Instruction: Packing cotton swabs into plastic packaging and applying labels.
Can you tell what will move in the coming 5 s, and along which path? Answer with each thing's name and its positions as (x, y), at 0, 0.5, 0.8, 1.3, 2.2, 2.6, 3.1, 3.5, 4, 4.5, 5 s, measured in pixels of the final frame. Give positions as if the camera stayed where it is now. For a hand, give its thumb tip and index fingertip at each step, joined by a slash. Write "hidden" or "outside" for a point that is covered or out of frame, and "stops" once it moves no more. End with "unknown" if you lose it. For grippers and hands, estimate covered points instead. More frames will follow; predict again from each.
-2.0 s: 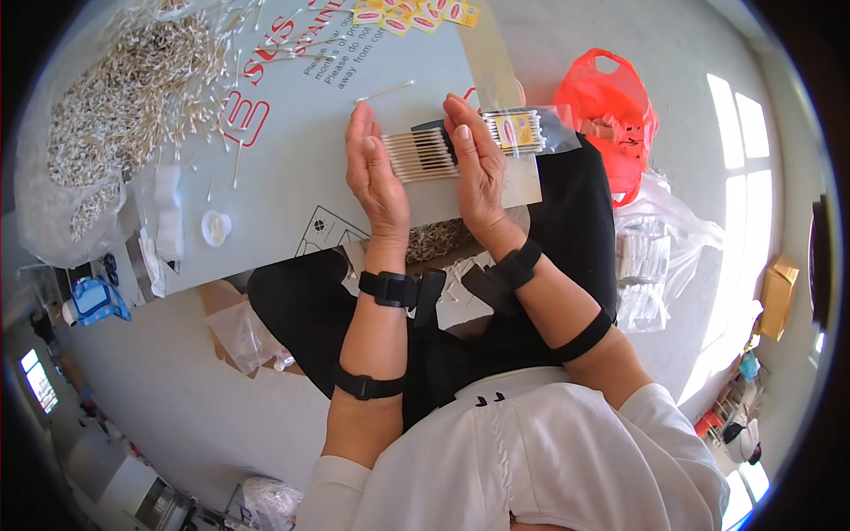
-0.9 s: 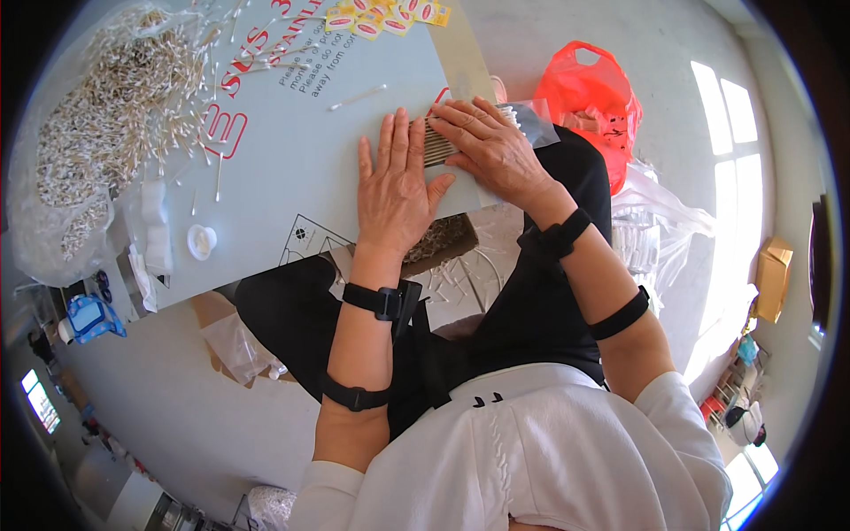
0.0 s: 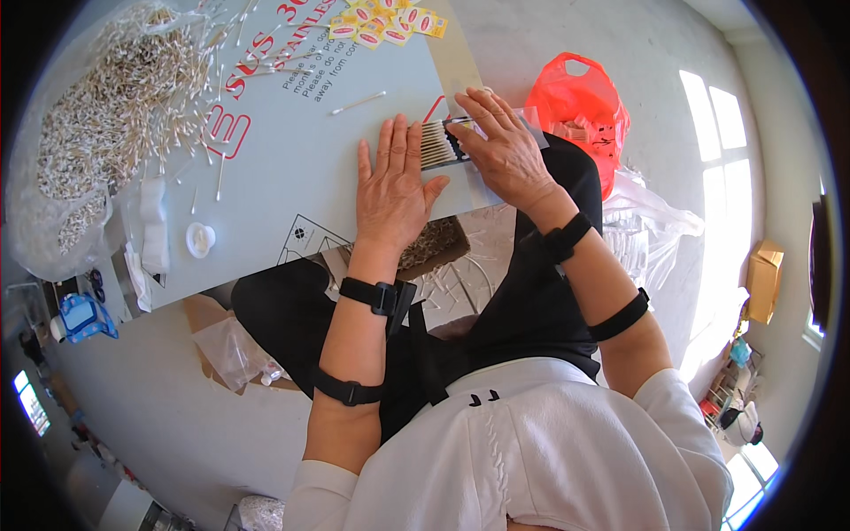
clear plastic packet with yellow label: (495, 133) (491, 134) (490, 135) (486, 135) (480, 135) (478, 136) (476, 138) (493, 135) (501, 135) stops
bunch of wooden cotton swabs: (434, 143) (441, 142) (445, 142) (451, 141) (446, 141) (461, 138) (467, 139) hidden hidden hidden hidden
single cotton swab: (359, 102) (359, 102) (359, 102) (359, 102) (359, 102) (359, 102) (359, 102) (359, 102) (352, 119) (344, 171) (346, 167)
right hand: (471, 146)/(453, 125) (479, 142)/(480, 102) (477, 143)/(478, 104) (475, 144)/(478, 104) (499, 114)/(490, 115) (500, 116)/(492, 122) (509, 114)/(497, 120) (494, 125)/(502, 105) (373, 119)/(372, 109) (371, 170)/(370, 164) (369, 169)/(369, 163)

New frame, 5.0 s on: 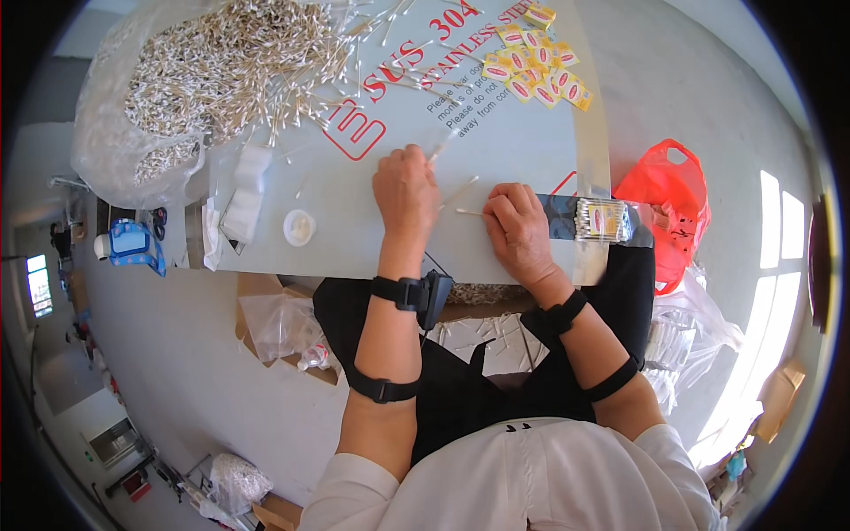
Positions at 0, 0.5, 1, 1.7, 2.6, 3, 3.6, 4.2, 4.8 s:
bunch of wooden cotton swabs: (442, 150) (461, 181) (477, 166) (476, 205) (476, 205) (488, 197) (487, 178) (488, 185) (483, 184)
left hand: (423, 167)/(412, 164) (357, 108)/(353, 103) (471, 182)/(461, 149) (413, 87)/(415, 58) (423, 162)/(421, 156) (478, 170)/(477, 155) (505, 176)/(468, 125) (464, 162)/(460, 134) (458, 189)/(439, 155)
right hand: (490, 217)/(493, 212) (493, 222)/(496, 216) (494, 220)/(498, 214) (515, 233)/(520, 224) (502, 170)/(504, 168) (515, 175)/(515, 169) (535, 177)/(533, 163) (481, 136)/(480, 132) (526, 170)/(521, 157)

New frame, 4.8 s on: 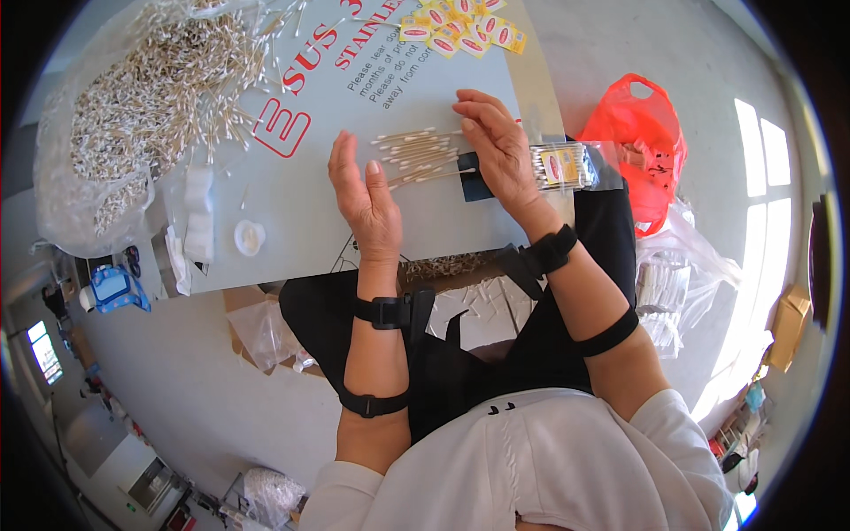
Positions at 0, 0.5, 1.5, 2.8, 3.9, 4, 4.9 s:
bunch of wooden cotton swabs: (417, 155) (417, 155) (423, 158) (442, 151) (448, 176) stops
left hand: (392, 163)/(366, 133) (393, 189)/(392, 183) (370, 129)/(351, 101) (460, 173)/(420, 120) (391, 156)/(386, 141) (402, 157)/(404, 152) (458, 248)/(454, 243)
right hand: (463, 128)/(454, 116) (474, 138)/(472, 125) (469, 115)/(459, 95) (495, 115)/(475, 99) (523, 149)/(506, 125) (532, 151)/(511, 133) (532, 146)/(506, 133)

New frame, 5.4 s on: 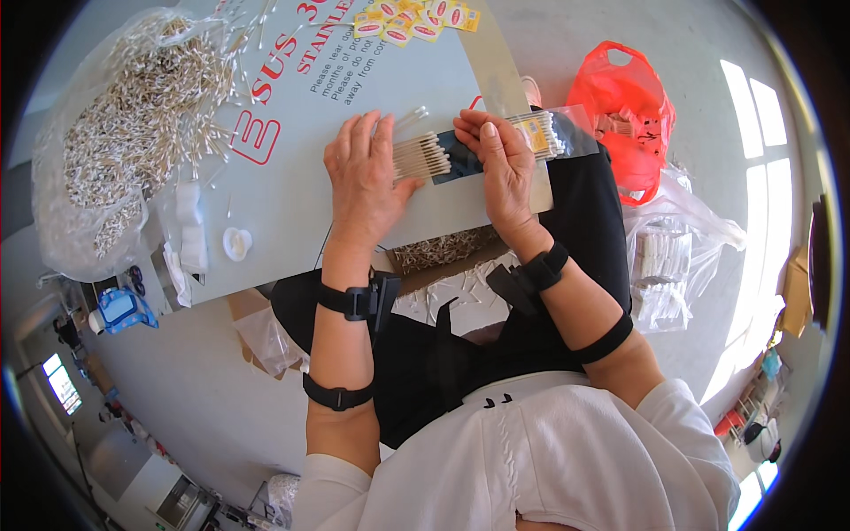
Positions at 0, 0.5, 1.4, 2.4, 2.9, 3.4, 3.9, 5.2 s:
single cotton swab: hidden hidden hidden (426, 153) (423, 155) (401, 196) (404, 204) hidden
left hand: (408, 179)/(387, 117) (414, 156)/(381, 115) (426, 169)/(368, 117) (404, 197)/(382, 168) (391, 193)/(376, 167) (401, 204)/(388, 190) (403, 209)/(395, 208) (223, 168)/(218, 167)
right hand: (489, 121)/(467, 111) (458, 106)/(441, 88) (466, 121)/(459, 102) (430, 145)/(432, 141) (434, 144)/(434, 140) (415, 199)/(421, 195) (414, 205)/(418, 201) (450, 237)/(455, 233)

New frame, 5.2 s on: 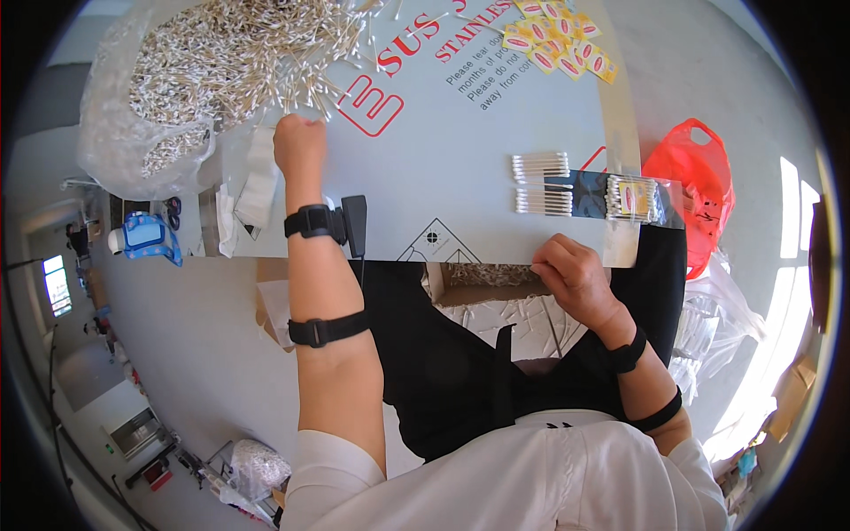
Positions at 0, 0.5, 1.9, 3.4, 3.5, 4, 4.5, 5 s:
left hand: (313, 127)/(306, 125) (345, 118)/(337, 119) (505, 136)/(503, 108) unknown
right hand: (539, 268)/(546, 266) (536, 263)/(543, 260) (594, 147)/(580, 124) (576, 211)/(575, 201) (576, 209)/(575, 198) (575, 212)/(573, 201) (576, 195)/(574, 185) (578, 213)/(576, 206)

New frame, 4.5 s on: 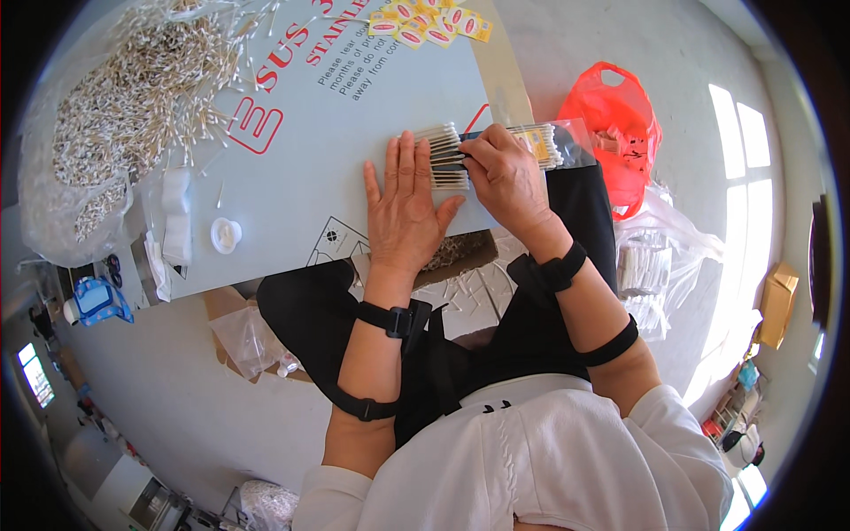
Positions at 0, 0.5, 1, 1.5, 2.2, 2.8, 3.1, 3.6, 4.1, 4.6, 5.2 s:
bunch of wooden cotton swabs: (440, 158) (439, 157) (438, 157) (439, 158) (439, 161) (440, 163) (440, 169) (433, 168) (458, 159) (468, 156) (467, 159)
single cotton swab: hidden hidden hidden hidden hidden (430, 130) (424, 132) (420, 108) stops
right hand: (471, 160)/(466, 150) (477, 177)/(473, 171) (472, 185)/(470, 180) (473, 182)/(469, 168) (469, 156)/(464, 146) (456, 135)/(455, 130) (447, 118)/(447, 115) (480, 140)/(470, 124) (484, 133)/(476, 110) (484, 208)/(474, 135) (526, 153)/(537, 105)

